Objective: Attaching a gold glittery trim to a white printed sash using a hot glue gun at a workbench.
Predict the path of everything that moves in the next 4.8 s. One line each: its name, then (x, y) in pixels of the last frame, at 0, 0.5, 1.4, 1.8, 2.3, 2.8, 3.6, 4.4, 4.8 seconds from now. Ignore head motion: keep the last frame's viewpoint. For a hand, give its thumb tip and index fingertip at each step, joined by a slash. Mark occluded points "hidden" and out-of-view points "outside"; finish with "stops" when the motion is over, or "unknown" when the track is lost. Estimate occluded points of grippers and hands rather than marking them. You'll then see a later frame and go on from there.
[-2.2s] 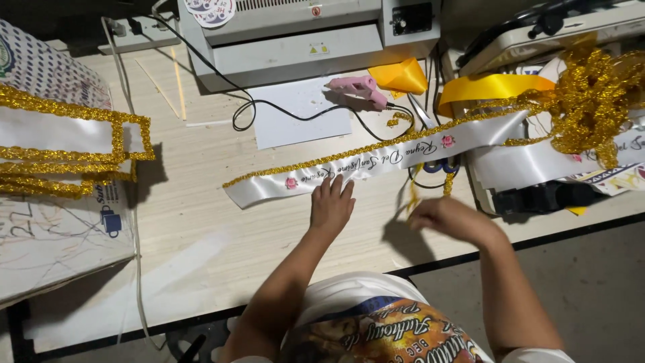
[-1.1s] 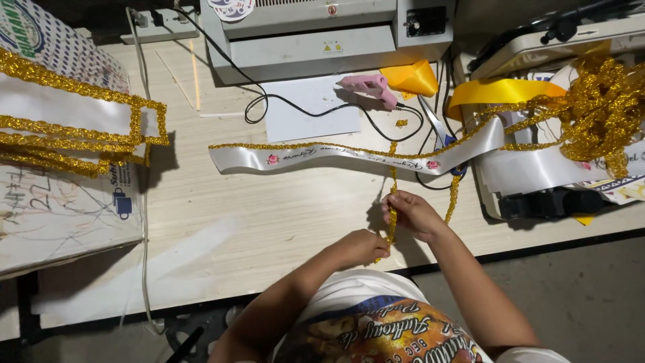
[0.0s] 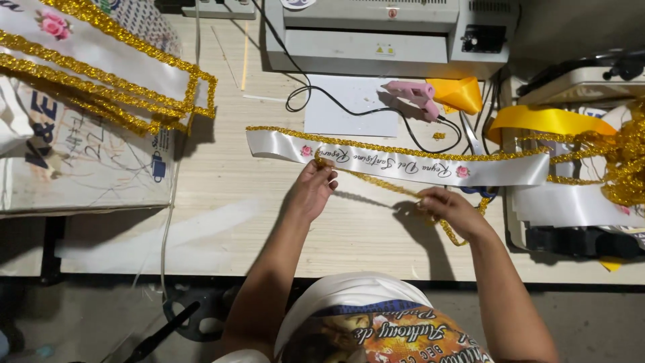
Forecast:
gold glittery trim strand: (388, 186) (350, 198) (351, 193) (349, 182) (344, 179) (362, 191) (362, 185) (366, 183) (367, 182)
pink hot glue gun: (415, 95) (415, 95) (415, 95) (415, 95) (415, 95) (415, 95) (404, 88) (391, 88) (382, 85)
left hand: (330, 169)/(326, 165) (330, 195)/(333, 198) (344, 191)/(351, 177) (340, 197)/(349, 207) (291, 166)/(291, 175) (289, 171)/(286, 169) (296, 178)/(295, 163) stops
right hand: (425, 201)/(418, 199) (351, 188)/(347, 181) (351, 182)/(355, 177) (352, 176)/(356, 172) (367, 195)/(372, 178) (428, 208)/(432, 204) (402, 112)/(421, 92) (396, 97)/(402, 83) (388, 95)/(393, 81)

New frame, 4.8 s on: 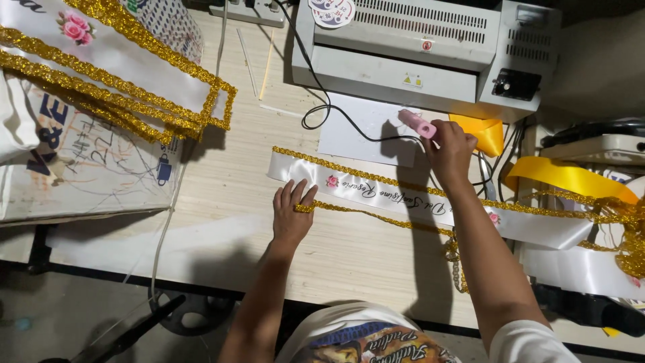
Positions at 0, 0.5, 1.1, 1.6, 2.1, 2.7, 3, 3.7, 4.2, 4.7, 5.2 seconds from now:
gold glittery trim strand: (383, 219) (382, 214) (379, 217) (334, 219) (409, 224) (384, 212) (382, 211) (380, 210) (388, 215) (383, 215) (391, 210)
pink hot glue gun: (418, 125) (385, 138) (380, 148) (380, 148) (380, 148) (380, 148) (380, 148) (380, 148) (391, 142) (359, 125) (305, 143)
long translucent glue stick: (266, 67) (266, 67) (266, 67) (271, 54) (273, 53) (462, 163) (459, 160) (448, 158) (452, 165) (390, 123) (340, 94)
right hand: (423, 138)/(432, 125) (388, 151)/(391, 138) (410, 158)/(421, 134) (273, 77)/(277, 79) (280, 87)/(287, 91) (419, 150)/(420, 150) (412, 150)/(414, 148) (414, 148)/(413, 149) (391, 158)/(396, 144) (358, 141)/(363, 132) (310, 154)/(312, 147)

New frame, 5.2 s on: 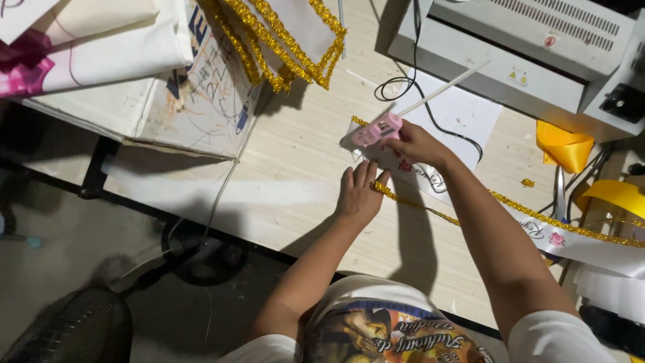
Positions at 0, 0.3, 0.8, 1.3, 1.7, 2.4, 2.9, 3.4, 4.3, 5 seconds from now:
gold glittery trim strand: (441, 215) (431, 200) (426, 192) stops
pink hot glue gun: (378, 130) (373, 128) (373, 132) (371, 132) (371, 131) (381, 136) (398, 144) (410, 153) (416, 172) (527, 146)
long translucent glue stick: (443, 88) (435, 83) (432, 88) (425, 89) (426, 91) (438, 95) (460, 108) (478, 119) (463, 163) (602, 199)
left hand: (379, 186)/(384, 172) (376, 195)/(380, 186) (320, 154)/(325, 146) (343, 137)/(351, 130) (342, 137)/(350, 129) (344, 139)/(351, 129) (346, 139)/(353, 129) (347, 138)/(354, 129) (346, 137)/(353, 127) (351, 143)/(347, 131)
right hand: (384, 143)/(383, 136) (379, 140)/(383, 134) (378, 144)/(383, 136) (377, 144)/(381, 134) (376, 143)/(383, 133) (385, 149)/(390, 142) (400, 155)/(405, 148) (412, 163)/(419, 158) (419, 186)/(430, 180) (514, 157)/(517, 153)

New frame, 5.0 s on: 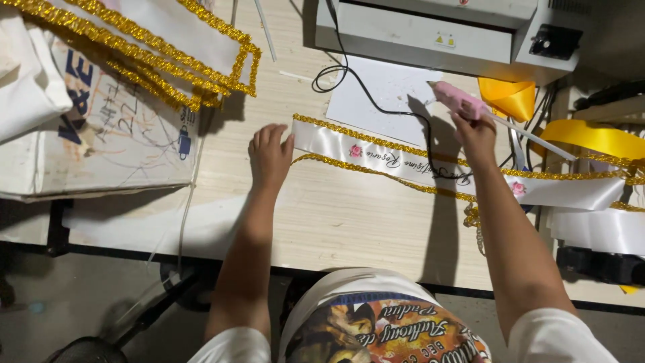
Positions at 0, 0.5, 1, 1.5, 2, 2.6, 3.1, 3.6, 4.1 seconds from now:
gold glittery trim strand: (388, 175) (386, 176) (381, 183) (382, 188) (392, 188) (389, 181) (391, 180) stops
pink hot glue gun: (461, 102) (445, 100) stops
long translucent glue stick: (532, 137) (507, 125) stops
left hand: (292, 137)/(285, 127) (298, 174)/(293, 161) (292, 183)/(299, 175) (297, 169)/(307, 170) (288, 160)/(289, 155) (295, 151)/(285, 142) (328, 173)/(320, 153) stops
right hand: (455, 115)/(458, 111) (452, 132)/(473, 122) (306, 177)/(306, 169) (317, 175)/(317, 175) (344, 166)/(344, 164) (343, 157)/(347, 157) (344, 157)/(348, 156) (346, 161)/(348, 158) (347, 162)/(350, 158)

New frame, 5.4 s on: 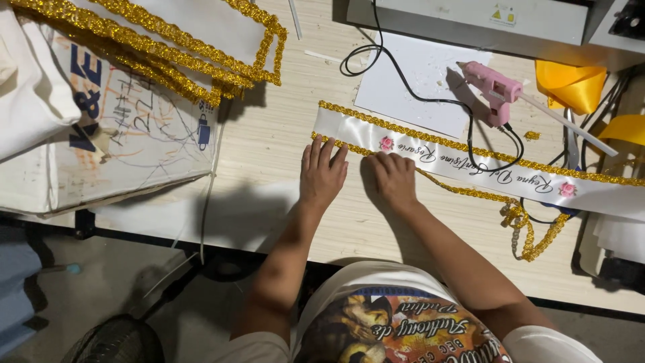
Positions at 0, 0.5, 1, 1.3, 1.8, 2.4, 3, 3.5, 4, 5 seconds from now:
white printed satin sash: (484, 167) (484, 167) (484, 167) (484, 167) (484, 167) (484, 167) (484, 167) (484, 167) (484, 167) (467, 166)
gold glittery trim strand: (423, 173) (424, 174) (424, 171) (424, 171) (423, 170) (422, 169) (423, 171) (422, 172) (424, 173) (410, 167)
left hand: (347, 164)/(345, 146) (346, 163)/(345, 146) (347, 165)/(348, 145) (348, 167)/(351, 147) (349, 168)/(350, 147) (347, 168)/(340, 142) (344, 167)/(340, 142) (316, 154)/(303, 140) (348, 166)/(350, 146) (333, 141)/(333, 131)
right hand: (378, 170)/(376, 153) (369, 170)/(367, 154) (378, 172)/(380, 162) (377, 176)/(379, 161) (363, 175)/(369, 152) (358, 174)/(362, 149) (359, 174)/(363, 149) (358, 174)/(361, 149) (366, 177)/(372, 149) (404, 172)/(409, 167)

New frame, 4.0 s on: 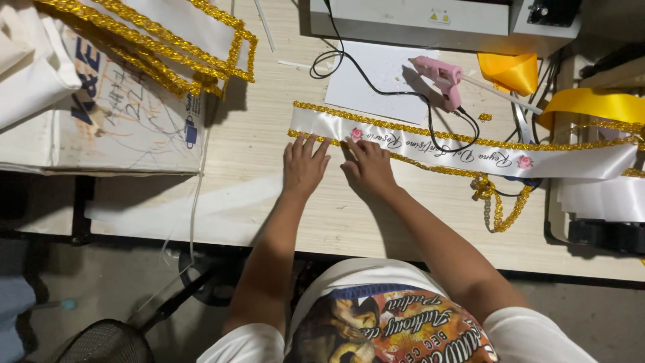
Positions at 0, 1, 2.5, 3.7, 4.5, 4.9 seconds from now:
white printed satin sash: (448, 151) (436, 148) stops
gold glittery trim strand: (397, 157) (384, 153) (320, 202) (357, 220) (349, 196) (345, 171)
pink hot glue gun: (439, 77) (439, 77) (439, 77) (454, 62) (431, 91) (371, 125)
long translucent glue stick: (501, 95) (501, 95) (501, 95) (511, 50) (538, 87) (440, 93)
left hand: (329, 158)/(328, 139) (312, 135)/(311, 127) (308, 169)/(296, 156) (353, 232)/(345, 228) (342, 180)/(336, 170) (323, 145)/(322, 141)
right hand: (346, 166)/(348, 140) (379, 158)/(383, 154) (316, 234)/(309, 233) (459, 79)/(471, 73) (434, 111)/(428, 101) (379, 135)/(377, 134)

